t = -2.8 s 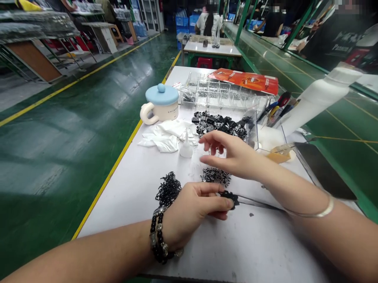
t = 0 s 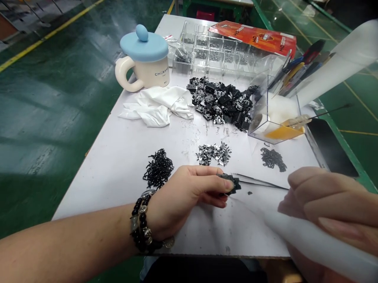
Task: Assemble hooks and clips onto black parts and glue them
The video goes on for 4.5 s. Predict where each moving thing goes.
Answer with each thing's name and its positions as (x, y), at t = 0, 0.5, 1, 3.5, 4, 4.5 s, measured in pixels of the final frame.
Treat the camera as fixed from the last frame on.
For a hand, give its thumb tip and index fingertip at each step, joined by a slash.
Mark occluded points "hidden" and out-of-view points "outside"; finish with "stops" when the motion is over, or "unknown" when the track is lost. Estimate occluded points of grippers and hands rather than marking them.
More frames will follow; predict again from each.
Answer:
small translucent glue bottle: hidden hidden (250, 126) (188, 119) stops
thin dark applicator stick: (328, 112) (328, 112) (328, 112) (275, 176) (298, 142) (325, 102)

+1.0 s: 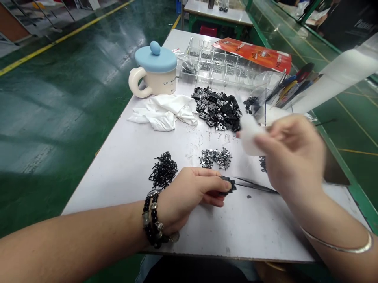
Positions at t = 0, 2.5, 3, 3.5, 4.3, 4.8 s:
small translucent glue bottle: (250, 134) (193, 125) stops
black plastic part with metal fittings: (228, 185) (231, 184) (230, 184) (232, 185) (236, 190) (236, 191)
thin dark applicator stick: (322, 123) (274, 179) (294, 148) (314, 116) stops
left hand: (235, 186)/(231, 191) (238, 185)/(234, 187) (237, 184)/(234, 183) (239, 186)/(234, 185) (242, 190)/(242, 191) (244, 192)/(240, 196)
right hand: (254, 135)/(270, 138) (301, 169)/(329, 170) unknown

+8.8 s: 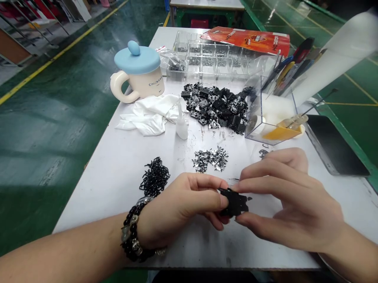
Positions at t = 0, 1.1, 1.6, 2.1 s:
left hand: (233, 201)/(236, 198) (236, 203)/(247, 200) (233, 204)/(242, 201) (230, 196)/(214, 158)

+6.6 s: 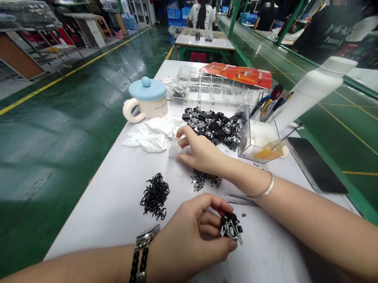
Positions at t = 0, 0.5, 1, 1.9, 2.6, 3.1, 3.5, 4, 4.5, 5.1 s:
black plastic part with silver mechanism: (231, 227) (240, 245) (230, 224) (226, 216) (225, 213) (224, 208) (222, 207) (220, 204) stops
small silver metal clip: hidden hidden (230, 185) (222, 186) (224, 186) (236, 186) (247, 185) (224, 198) hidden hidden
left hand: (240, 248)/(232, 216) (243, 276)/(247, 234) (235, 245)/(230, 213) (230, 231)/(226, 201) (230, 232)/(226, 199) (229, 225)/(226, 193) (223, 223)/(228, 194) (224, 218)/(221, 188) (227, 216)/(219, 190) (224, 213)/(219, 189)
right hand: (181, 156)/(178, 140) (216, 184)/(215, 188) (231, 175)/(234, 185) (228, 187)/(223, 183) (232, 193)/(224, 194) (248, 202)/(226, 195) (246, 187)/(246, 186) (228, 202)/(226, 199) (227, 200)/(227, 202) (232, 197)/(230, 201)

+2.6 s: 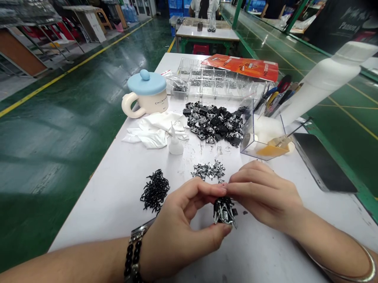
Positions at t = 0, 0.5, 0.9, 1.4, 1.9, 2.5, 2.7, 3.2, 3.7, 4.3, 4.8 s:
black plastic part with silver mechanism: (224, 211) (224, 207) (221, 205) (220, 202) (221, 200) (221, 199) (222, 200) (223, 202) (224, 203) (225, 205) (225, 206)
small silver metal clip: (224, 184) (237, 184) (249, 183) (224, 197) hidden hidden hidden hidden hidden hidden hidden
left hand: (229, 231)/(225, 198) (229, 224)/(226, 191) (223, 221)/(228, 192) (224, 217)/(221, 186) (227, 215)/(219, 188) (224, 211)/(219, 187) (223, 214)/(219, 188) (224, 215)/(218, 190) (222, 215)/(221, 189) (224, 219)/(223, 192) (226, 219)/(225, 191)
right hand: (233, 191)/(224, 192) (249, 201)/(226, 193) (247, 186)/(247, 184) (228, 201)/(226, 198) (227, 198)/(227, 200) (233, 195)/(230, 199) (236, 196)/(233, 201) (238, 198)/(238, 205) (241, 199)/(238, 203) (241, 207)/(239, 209) (243, 203)/(242, 212)

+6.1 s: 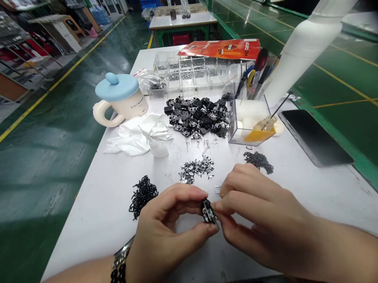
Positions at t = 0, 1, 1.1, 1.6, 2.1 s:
black plastic part with silver mechanism: (209, 212) (207, 207) (206, 207) (203, 205) (199, 195)
left hand: (212, 229)/(209, 200) (212, 225)/(203, 196) (212, 224)/(201, 197) (210, 222)/(200, 197) (206, 208)/(202, 182)
right hand: (224, 207)/(226, 224) (209, 207)/(211, 207) (209, 206)/(214, 207) (208, 202)/(213, 211) (225, 213)/(207, 209)

